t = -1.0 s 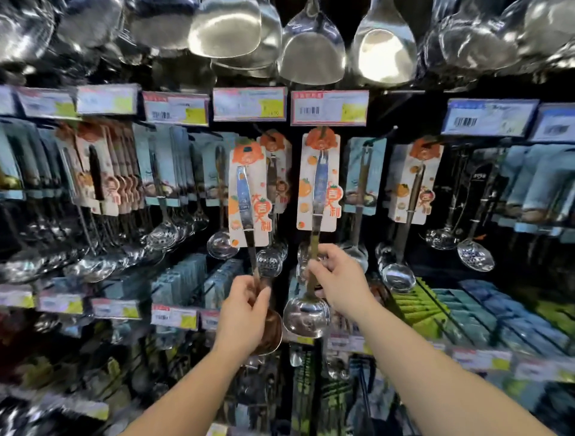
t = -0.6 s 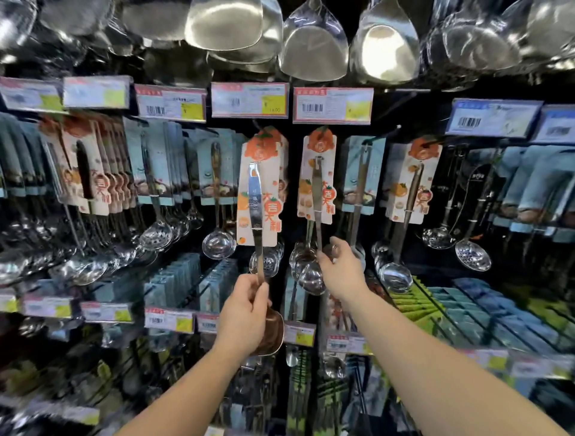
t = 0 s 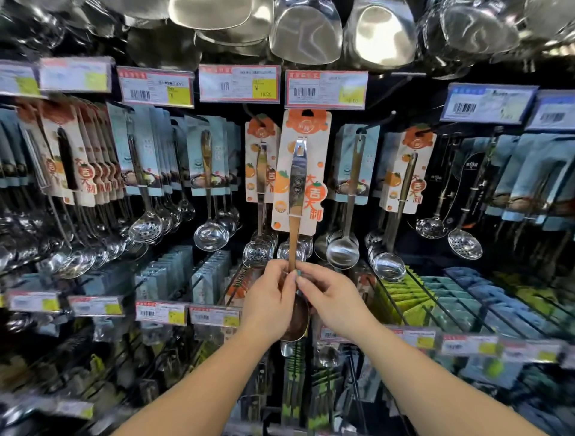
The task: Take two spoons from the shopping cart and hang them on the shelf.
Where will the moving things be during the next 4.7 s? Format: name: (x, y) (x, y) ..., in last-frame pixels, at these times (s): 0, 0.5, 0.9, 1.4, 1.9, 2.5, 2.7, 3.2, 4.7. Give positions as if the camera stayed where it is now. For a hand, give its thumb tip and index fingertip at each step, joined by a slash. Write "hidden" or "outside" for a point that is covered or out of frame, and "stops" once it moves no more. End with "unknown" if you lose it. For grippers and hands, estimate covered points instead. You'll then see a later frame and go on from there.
steel ladle with orange-and-white card: (296, 218) (307, 218) (304, 215) (310, 193) hidden hidden hidden hidden hidden
left hand: (294, 273)/(296, 268) (305, 270)/(307, 271) (302, 264)/(304, 264) (303, 254)/(284, 239) (514, 351)/(495, 330) outside outside outside outside
right hand: (298, 279)/(291, 261) (314, 275)/(302, 261) (312, 272)/(304, 256) (319, 268)/(322, 247) (550, 375)/(546, 364) outside outside outside outside

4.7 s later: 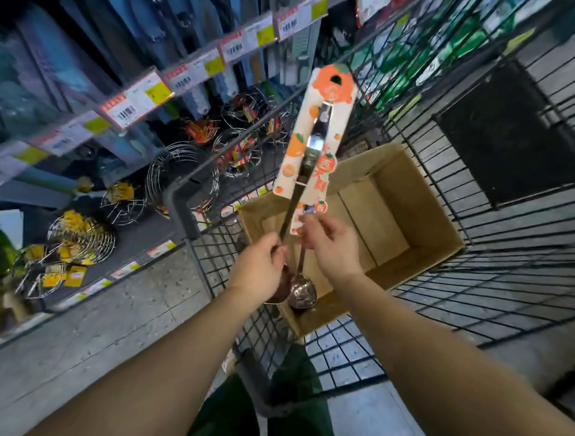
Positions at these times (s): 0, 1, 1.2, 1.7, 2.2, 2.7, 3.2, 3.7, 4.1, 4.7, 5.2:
steel ladle with orange-and-white card: (301, 184) (268, 146) (121, 105) hidden hidden hidden hidden hidden hidden hidden hidden
steel ladle with orange-and-white card: (304, 250) (350, 161) (260, 123) hidden hidden hidden hidden hidden hidden hidden hidden
left hand: (286, 246)/(286, 252) (268, 231)/(266, 239) (181, 229)/(171, 242) unknown
right hand: (304, 218)/(299, 222) (312, 223)/(311, 220) (230, 218)/(228, 223) unknown

